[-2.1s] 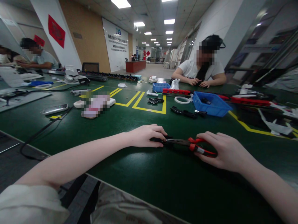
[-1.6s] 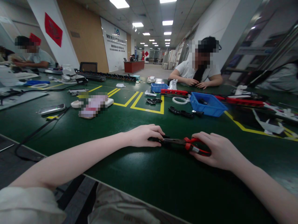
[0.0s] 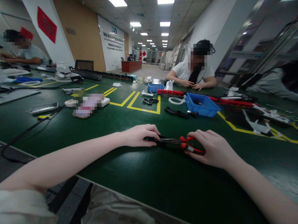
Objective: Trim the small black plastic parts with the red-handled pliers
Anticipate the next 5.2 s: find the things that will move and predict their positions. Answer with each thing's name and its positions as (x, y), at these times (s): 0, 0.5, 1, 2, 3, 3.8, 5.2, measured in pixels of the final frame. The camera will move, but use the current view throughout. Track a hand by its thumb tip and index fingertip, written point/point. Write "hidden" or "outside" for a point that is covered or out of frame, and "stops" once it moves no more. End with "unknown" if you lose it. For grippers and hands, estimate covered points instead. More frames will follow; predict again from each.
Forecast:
right hand: (187, 149)/(188, 137) (187, 149)/(188, 137) (188, 149)/(189, 137) (186, 150)/(187, 138) (187, 149)/(187, 138) (186, 150)/(187, 138) (186, 145)/(181, 134)

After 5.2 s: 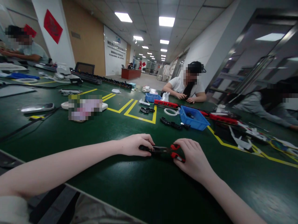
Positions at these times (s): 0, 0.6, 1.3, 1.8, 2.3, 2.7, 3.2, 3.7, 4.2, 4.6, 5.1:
red-handled pliers: (172, 151) (183, 140) (171, 141) (165, 143) (170, 143) stops
small black plastic part: (148, 149) (150, 150) (152, 150) (151, 142) (152, 144) (151, 143) stops
left hand: (149, 155)/(153, 152) (150, 155)/(154, 153) (152, 155)/(155, 154) (155, 148)/(158, 147) stops
right hand: (178, 156)/(174, 145) (170, 141)/(170, 141) (173, 132)/(169, 141) (167, 138)/(167, 143) (172, 137)/(171, 143) (169, 137)/(171, 143) (169, 138)/(172, 144) (170, 137)/(172, 143) stops

